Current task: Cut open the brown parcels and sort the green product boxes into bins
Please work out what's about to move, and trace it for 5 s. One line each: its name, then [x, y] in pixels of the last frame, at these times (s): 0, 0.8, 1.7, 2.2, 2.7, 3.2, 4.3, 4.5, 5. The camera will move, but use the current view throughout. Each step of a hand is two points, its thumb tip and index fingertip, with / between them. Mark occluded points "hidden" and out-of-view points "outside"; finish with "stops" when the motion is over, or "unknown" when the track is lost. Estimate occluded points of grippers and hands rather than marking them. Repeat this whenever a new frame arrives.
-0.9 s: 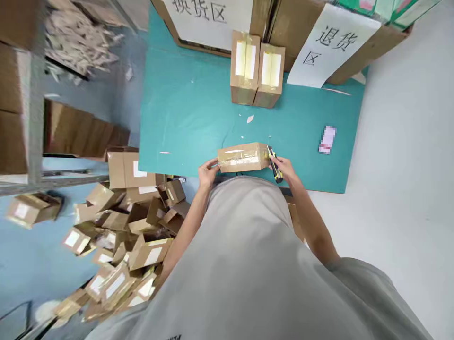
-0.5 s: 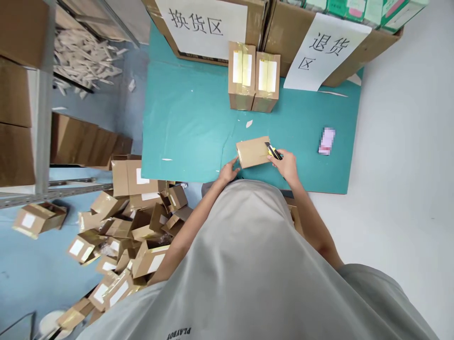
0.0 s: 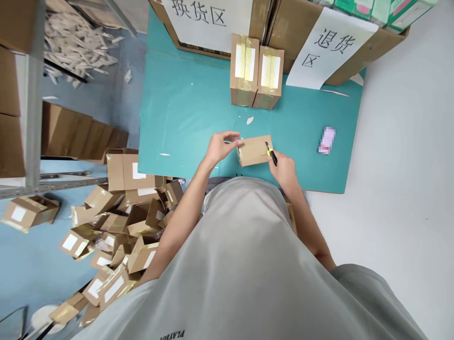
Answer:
black and yellow utility knife: [272, 154] [242, 152] [247, 168] [287, 157] [288, 151] [285, 149] [290, 161] stops
left hand: [242, 142]/[239, 137] [241, 143]/[241, 138] [240, 142]/[239, 141] [251, 137]/[248, 143] [268, 158]/[271, 147] [270, 162]/[269, 147] [219, 150]/[222, 158] [225, 149]/[228, 156] [225, 142]/[226, 147]
right hand: [270, 157]/[268, 154] [245, 157]/[245, 159] [250, 172]/[248, 172] [279, 161]/[277, 160] [277, 158]/[273, 154] [274, 156]/[274, 152] [270, 147]/[278, 140] [264, 149]/[270, 141] [274, 149]/[274, 148]

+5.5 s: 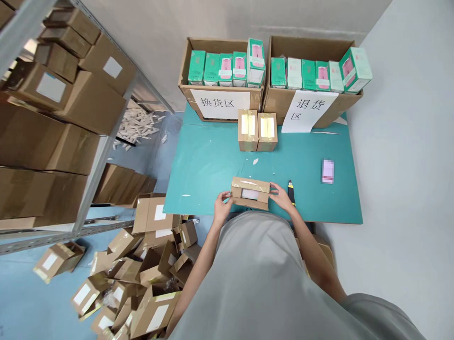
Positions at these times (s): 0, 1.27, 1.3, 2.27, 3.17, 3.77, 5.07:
green product box with pink picture: [250, 195] [250, 195] [250, 195] [252, 192] [252, 188] [236, 190] [224, 205]
left hand: [232, 201]/[230, 193] [232, 202]/[239, 190] [232, 201]/[237, 190] [242, 190]/[247, 189] [244, 197]/[248, 182] [236, 192]/[240, 183] [237, 196]/[251, 187]
right hand: [268, 194]/[267, 183] [272, 194]/[270, 192] [273, 195]/[271, 193] unknown

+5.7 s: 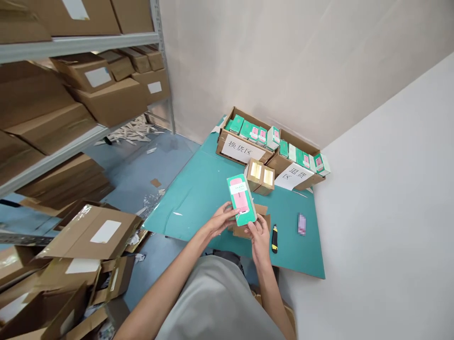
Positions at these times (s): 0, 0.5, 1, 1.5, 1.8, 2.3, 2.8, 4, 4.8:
green product box with pink picture: [242, 199] [258, 194] [278, 154] [265, 152] [265, 149] [269, 153] [272, 149] [261, 154] [260, 145]
left hand: [240, 210]/[237, 206] [239, 197]/[230, 194] [271, 178]/[260, 173] [251, 171]/[247, 164] [262, 180]/[246, 178] [255, 178]/[247, 175] [258, 178]/[253, 179] [255, 181]/[245, 173] [255, 176]/[246, 176]
right hand: [251, 221]/[257, 216] [282, 188]/[281, 188] [285, 122]/[290, 122] [293, 128]/[292, 125] [290, 125]/[291, 124] [289, 131]/[288, 125] [293, 130]/[292, 123] [283, 129]/[286, 129] [273, 128]/[279, 120]

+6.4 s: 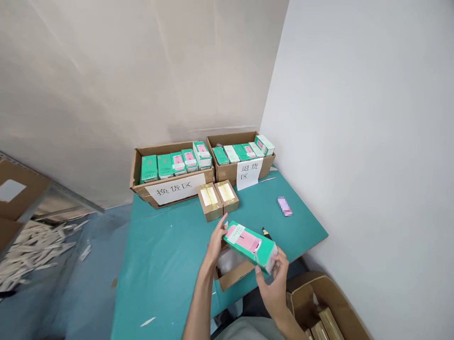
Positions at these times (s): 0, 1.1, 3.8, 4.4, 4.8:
green product box with pink picture: [250, 246] [260, 139] hidden hidden hidden
right hand: [260, 266]/[269, 257] [259, 151]/[257, 148] unknown

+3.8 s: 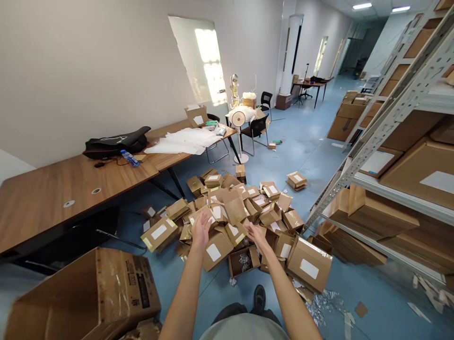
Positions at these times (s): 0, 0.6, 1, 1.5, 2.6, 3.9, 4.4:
left hand: [212, 213]/[213, 211] [235, 239]/[232, 237] [217, 248]/[215, 245] [156, 297]/[152, 292] outside outside unknown
right hand: [248, 222]/[246, 225] [249, 243]/[249, 242] [228, 245]/[231, 243] [158, 286]/[167, 279] outside unknown

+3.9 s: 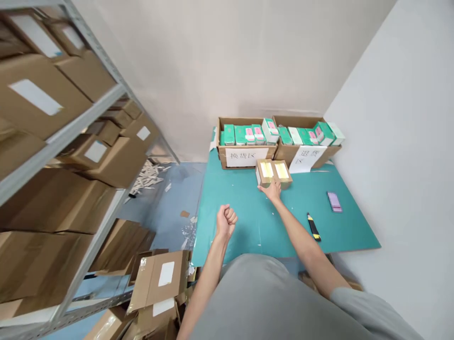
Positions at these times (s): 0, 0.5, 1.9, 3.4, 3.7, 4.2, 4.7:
brown parcel with white label and yellow tape: [266, 174] [268, 174] [264, 214] [264, 216] stops
left hand: [230, 202]/[222, 217] [232, 208]/[223, 225] [249, 231]/[246, 228] [244, 219]/[241, 220] [241, 222]/[241, 225] [246, 238]/[244, 231] [244, 225]/[243, 229]
right hand: [259, 187]/[273, 177] [261, 184]/[275, 174] [269, 229]/[272, 218] [279, 219]/[278, 220] [281, 221]/[278, 223] [273, 235]/[274, 231] [275, 223]/[274, 228]

